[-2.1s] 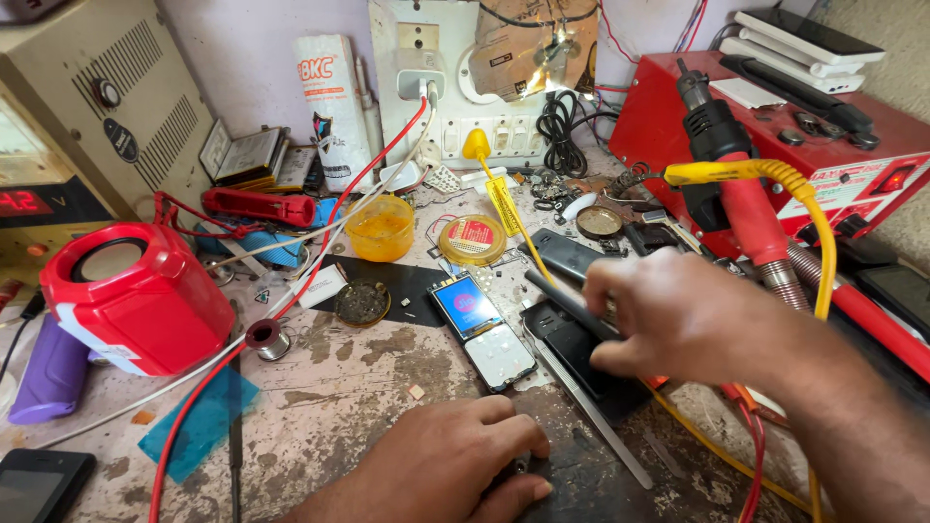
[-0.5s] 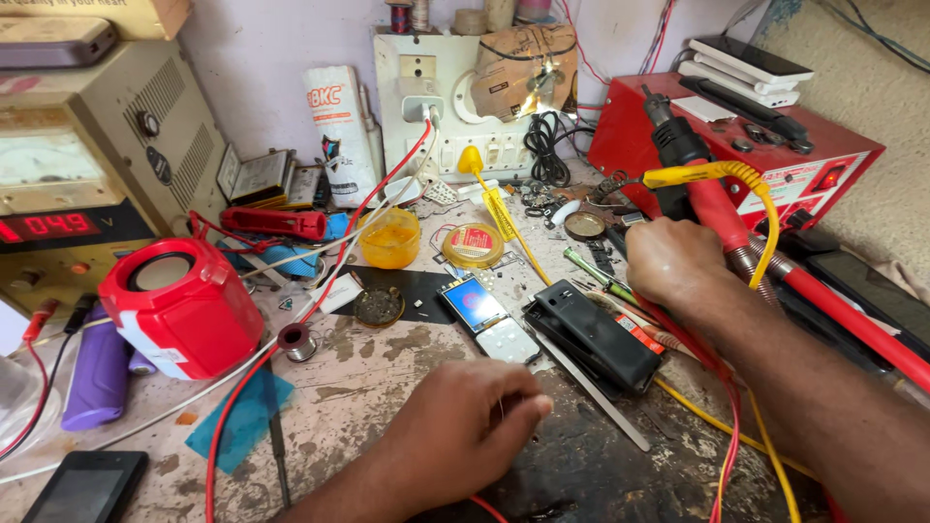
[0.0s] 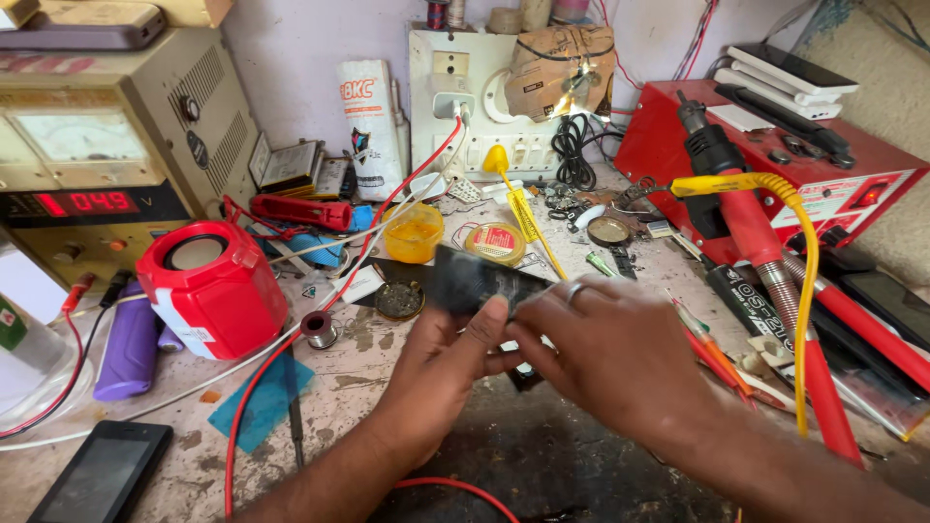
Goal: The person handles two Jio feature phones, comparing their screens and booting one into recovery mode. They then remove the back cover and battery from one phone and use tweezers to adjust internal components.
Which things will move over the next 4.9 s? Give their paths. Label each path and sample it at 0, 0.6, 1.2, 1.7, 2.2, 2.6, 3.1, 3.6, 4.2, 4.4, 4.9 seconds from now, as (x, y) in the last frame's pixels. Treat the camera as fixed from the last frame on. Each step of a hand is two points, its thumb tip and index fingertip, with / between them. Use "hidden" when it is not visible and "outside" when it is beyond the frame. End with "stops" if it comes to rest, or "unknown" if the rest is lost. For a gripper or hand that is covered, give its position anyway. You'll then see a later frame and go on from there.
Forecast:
black feature phone with open back: (482, 286) (478, 281) (477, 308) (504, 347) (500, 342) (505, 347) (511, 353) (513, 355) (514, 353) (514, 353) (521, 360)
metal tweezers: (610, 400) (610, 400) (610, 400) (641, 406) (661, 393) (709, 272) (711, 320) (704, 364) (706, 380) (697, 383) (705, 408)
left hand: (494, 303)/(503, 289) (475, 292)/(427, 223) (525, 363)/(468, 288) (554, 386)/(503, 319) (549, 378)/(498, 323) (553, 379)/(507, 318) (564, 385)/(522, 329) (569, 385)/(527, 334) (566, 383)/(525, 331) (563, 385)/(521, 333) (557, 395)/(506, 322)
right hand: (532, 326)/(542, 310) (562, 311)/(534, 290) (634, 365)/(630, 348) (658, 439)/(662, 410) (631, 404)/(629, 375) (670, 293)/(649, 281) (606, 327)/(620, 294) (600, 351)/(613, 317) (595, 356)/(603, 325) (589, 356)/(598, 327) (583, 357)/(602, 336)

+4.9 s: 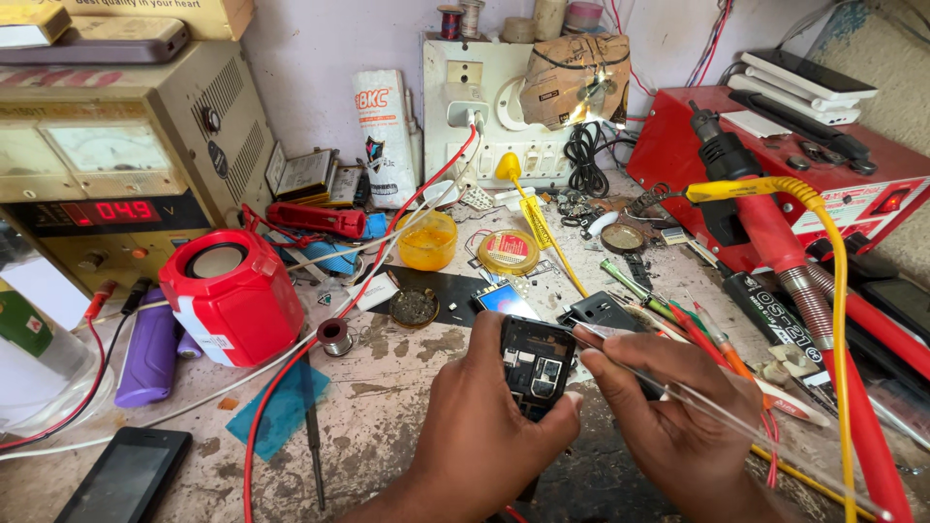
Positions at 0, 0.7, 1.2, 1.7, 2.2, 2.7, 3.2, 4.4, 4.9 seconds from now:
black feature phone with open back: (535, 368) (530, 367) (535, 371) (532, 374) (538, 374) (550, 379) (548, 382) (568, 397) (548, 406)
metal tweezers: (727, 418) (732, 397) (737, 387) (733, 427) (752, 338) (732, 398) (719, 429) (745, 365) (681, 433)
left hand: (573, 403)/(519, 329) (572, 400)/(525, 326) (581, 403)/(535, 333) (578, 399)/(532, 330) (571, 403)/(528, 323) (591, 419)/(541, 343) (591, 420)/(549, 351) (592, 452)/(576, 382) (576, 418)/(583, 389)
right hand: (598, 365)/(617, 344) (601, 367)/(616, 342) (626, 368)/(637, 344) (595, 378)/(612, 356) (618, 355)/(627, 338) (604, 378)/(620, 340) (586, 382)/(606, 354) (621, 350)/(626, 319) (585, 396)/(603, 367)

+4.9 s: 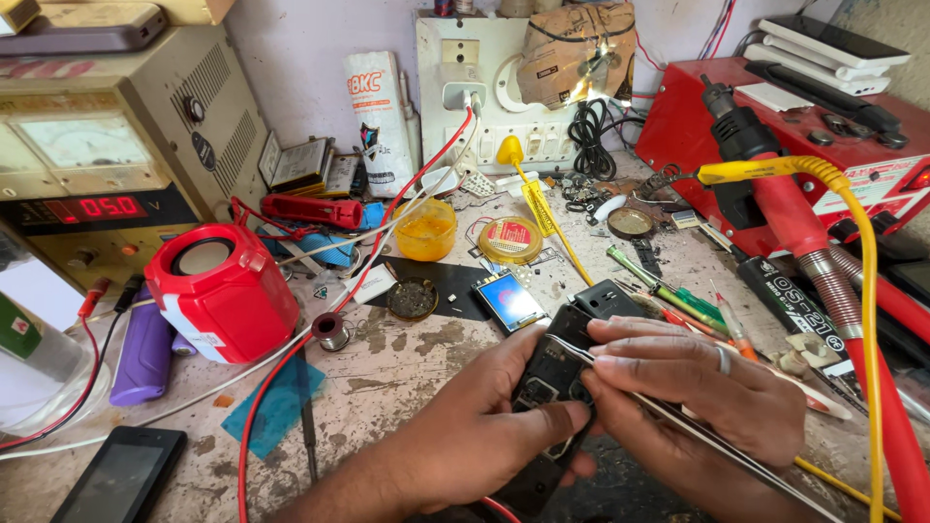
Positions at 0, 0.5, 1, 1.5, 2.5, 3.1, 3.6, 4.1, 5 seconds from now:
black feature phone with open back: (552, 400) (553, 397) (554, 398) (547, 346) (543, 324) (498, 290) (572, 343) (575, 349) (554, 347)
metal tweezers: (690, 430) (691, 428) (680, 434) (690, 427) (695, 426) (788, 398) (669, 415) (641, 421) (718, 385)
left hand: (580, 412)/(588, 381) (583, 408)/(598, 374) (589, 424)/(599, 395) (538, 391)/(549, 331) (544, 359)/(541, 267) (546, 352)/(513, 249) (558, 388)/(550, 310) (475, 310)/(568, 296) (520, 337)/(565, 301)
right hand: (590, 389)/(607, 360) (592, 391)/(613, 361) (584, 394)/(605, 372) (588, 385)/(604, 365) (593, 386)/(599, 359) (690, 372)/(687, 350) (605, 378)/(623, 363) (581, 387)/(611, 371) (607, 361)/(605, 344)

